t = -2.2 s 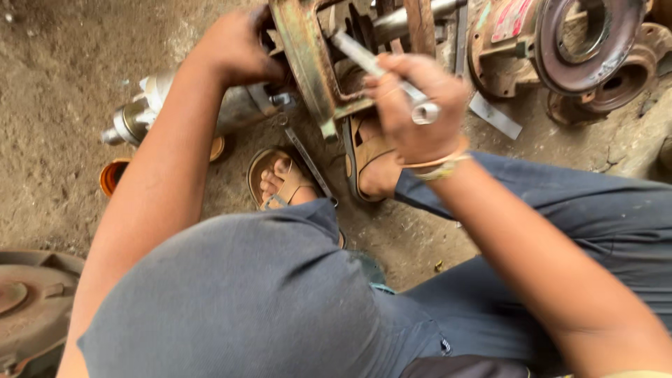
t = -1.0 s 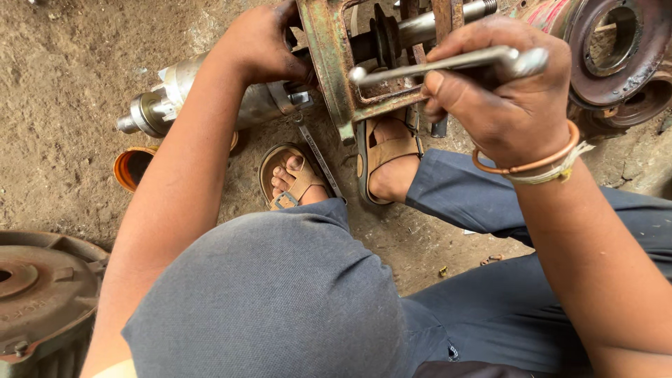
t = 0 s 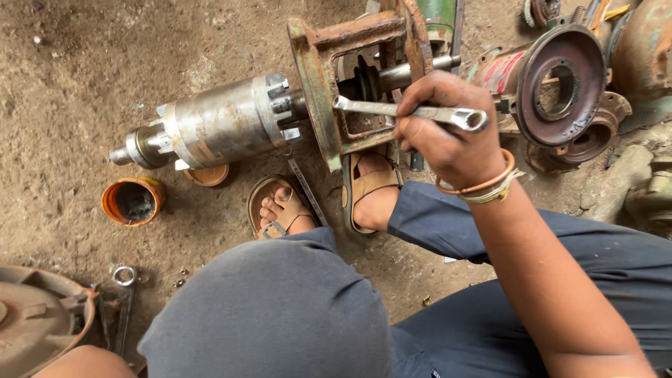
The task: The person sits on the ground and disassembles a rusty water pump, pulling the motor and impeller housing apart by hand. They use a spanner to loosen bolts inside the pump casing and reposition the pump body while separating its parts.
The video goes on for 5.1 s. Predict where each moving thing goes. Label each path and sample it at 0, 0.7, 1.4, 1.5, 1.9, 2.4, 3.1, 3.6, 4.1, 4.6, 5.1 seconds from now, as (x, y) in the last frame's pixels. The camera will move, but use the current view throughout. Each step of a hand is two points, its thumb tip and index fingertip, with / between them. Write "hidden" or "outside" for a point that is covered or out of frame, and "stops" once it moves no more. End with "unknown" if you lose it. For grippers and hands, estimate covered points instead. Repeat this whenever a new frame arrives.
silver double-ended ring spanner: (410, 110) (395, 112) (370, 134) (372, 132) (368, 134) (339, 50) (379, 130) (379, 135) (376, 129) (383, 124) (370, 1)
rusty pump housing with steel rotor shaft: (313, 97) (313, 97) (317, 98) (317, 98) (315, 99) (317, 97) (326, 97) (332, 93) (334, 95) (337, 81) (334, 81)
left hand: (210, 157)/(161, 86) (220, 153)/(175, 80) (297, 116)/(297, 70) (303, 115)/(301, 65) (309, 117)/(297, 73) (311, 117)/(297, 73) (317, 119)/(306, 62) (309, 119)/(301, 86) (317, 116)/(305, 61) (324, 113)/(309, 67) (321, 106)/(309, 68)
right hand: (411, 122)/(407, 115) (390, 124)/(390, 112) (373, 156)/(372, 134) (372, 153)/(375, 131) (369, 152)/(368, 133) (329, 32)/(345, 43) (373, 131)/(387, 134) (379, 142)/(382, 141) (377, 132)/(383, 134) (383, 128)/(395, 127) outside

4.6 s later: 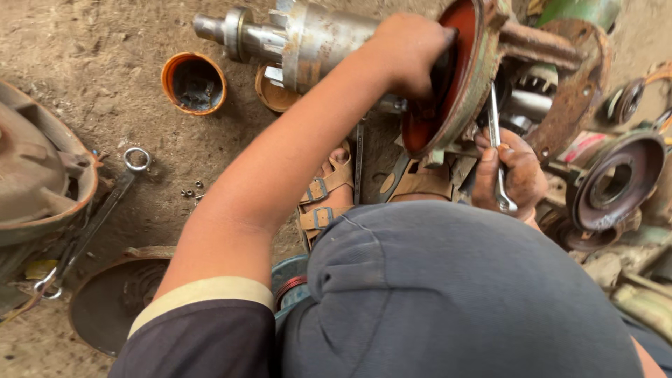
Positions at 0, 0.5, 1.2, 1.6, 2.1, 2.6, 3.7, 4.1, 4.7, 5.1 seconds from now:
silver double-ended ring spanner: (497, 145) (571, 24) (508, 122) (476, 117) (459, 149) (465, 146) (463, 149) (476, 141) (472, 155) (499, 148)
rusty pump housing with steel rotor shaft: (462, 80) (458, 78) (445, 87) (447, 88) (444, 88) (445, 85) (445, 88) (445, 86) (443, 92) (452, 80)
right hand: (493, 149)/(508, 154) (559, 6)/(566, 16) (471, 137)/(482, 112) (480, 116)/(480, 111) (463, 120)/(468, 107) (470, 118)/(472, 110) (467, 125)/(471, 108) (482, 94)/(492, 99) (465, 118)/(476, 111) (490, 105)/(496, 85)

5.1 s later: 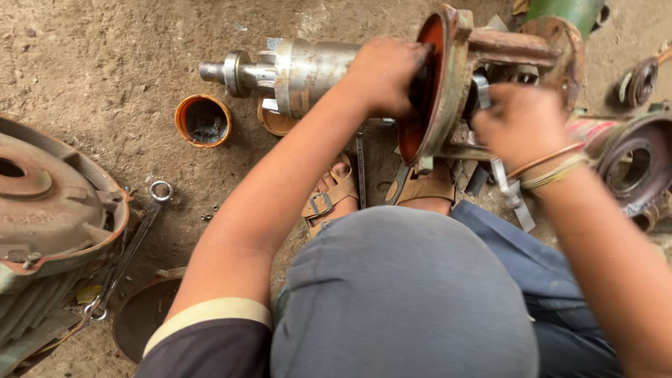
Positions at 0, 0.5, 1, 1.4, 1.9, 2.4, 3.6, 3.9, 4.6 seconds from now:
silver double-ended ring spanner: (494, 147) (530, 127) (473, 155) (526, 125) (473, 154) (476, 150) (624, 106) (520, 95) outside
rusty pump housing with steel rotor shaft: (439, 88) (437, 93) (435, 96) (440, 86) (437, 96) (436, 92) (425, 93) stops
left hand: (406, 107)/(416, 59) (403, 99)/(425, 40) (410, 119)/(428, 36) (408, 106)/(428, 35) (407, 123)/(401, 75) (405, 118)/(405, 65) stops
right hand: (478, 108)/(483, 88) (480, 100)/(479, 93) (468, 129)/(471, 108) (489, 88)/(491, 82) (466, 114)/(474, 91) (471, 121)/(476, 97) (649, 75)/(632, 79) (510, 94)/(530, 63) outside

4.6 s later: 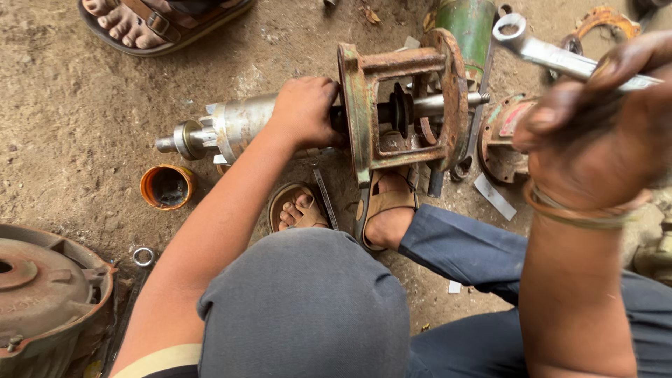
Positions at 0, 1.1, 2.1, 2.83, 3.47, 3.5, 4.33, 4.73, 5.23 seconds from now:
silver double-ended ring spanner: (593, 69) (397, 55) (410, 151) (418, 151) (439, 123) (432, 132) (455, 61) (434, 142) (437, 142)
rusty pump housing with steel rotor shaft: (357, 113) (354, 119) (357, 119) (360, 119) (367, 110) (368, 110) (374, 103) stops
left hand: (344, 143)/(329, 96) (344, 142)/(330, 92) (339, 144)/(329, 99) (330, 133)/(328, 96) (342, 137)/(332, 92) (342, 137)/(331, 94) (342, 135)/(333, 109) (354, 139)/(342, 94) (349, 128)/(344, 92)
right hand: (669, 82)/(606, 99) (371, 65)/(382, 62) (400, 140)/(395, 129) (398, 128)/(393, 122) (398, 99)/(396, 93) (399, 108)/(396, 103) (405, 60)/(397, 71) (413, 123)/(412, 121) (413, 120)/(414, 118)

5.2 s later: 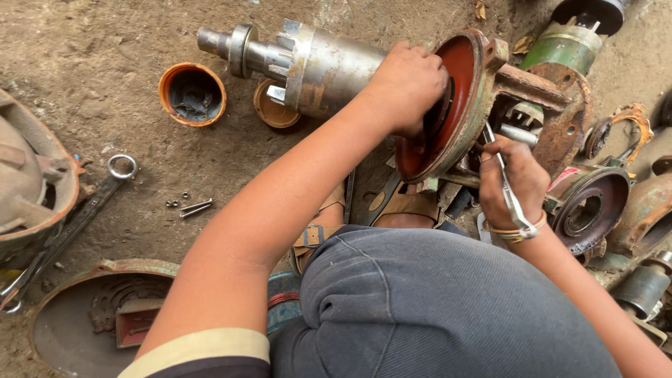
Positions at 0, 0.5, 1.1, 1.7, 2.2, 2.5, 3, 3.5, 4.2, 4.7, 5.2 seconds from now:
silver double-ended ring spanner: (504, 181) (526, 169) (483, 184) (495, 179) (471, 187) (472, 184) (499, 175) (474, 180) (480, 181) (491, 181) (506, 180)
rusty pump housing with steel rotor shaft: (449, 109) (451, 107) (446, 111) (438, 113) (433, 115) (435, 115) (435, 116) (433, 117) (426, 118) stops
left hand: (413, 124)/(425, 84) (416, 140)/(423, 85) (411, 144)/(422, 84) (404, 130)/(418, 81) (403, 142)/(417, 80) (403, 146)/(418, 77) (401, 137)/(416, 80) (401, 137)/(418, 81) (400, 140)/(419, 78) (393, 129)/(413, 79) (401, 142)/(422, 77)
right hand: (490, 149)/(493, 148) (503, 127)/(499, 124) (475, 161)/(475, 150) (482, 139)/(480, 130) (471, 165)/(473, 155) (470, 166)/(477, 155) (487, 131)/(487, 124) (469, 161)/(473, 154) (475, 155)/(478, 147) (481, 132)/(486, 122) (490, 165)/(479, 166)

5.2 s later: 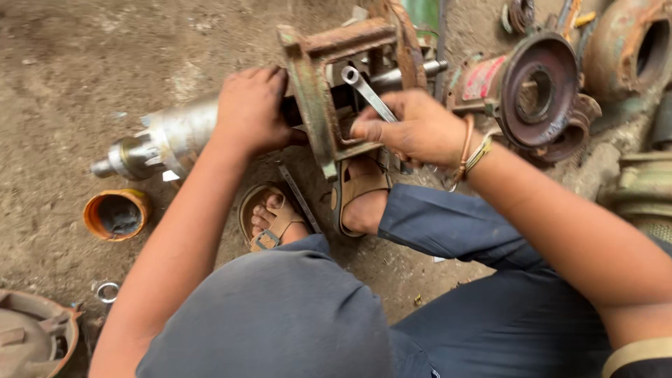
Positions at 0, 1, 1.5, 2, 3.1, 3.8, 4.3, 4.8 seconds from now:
silver double-ended ring spanner: (394, 121) (366, 138) (378, 67) (338, 128) (363, 145) (346, 77) (376, 144) (370, 136)
rusty pump housing with steel rotor shaft: (310, 105) (311, 105) (312, 103) (311, 105) (309, 105) (319, 99) stops
right hand: (367, 119)/(368, 122) (353, 123)/(351, 92) (341, 80)/(341, 90) (356, 94)/(334, 87) (348, 122)/(351, 119) (331, 61)/(336, 61) (355, 117)/(359, 112) (351, 109)/(356, 103)

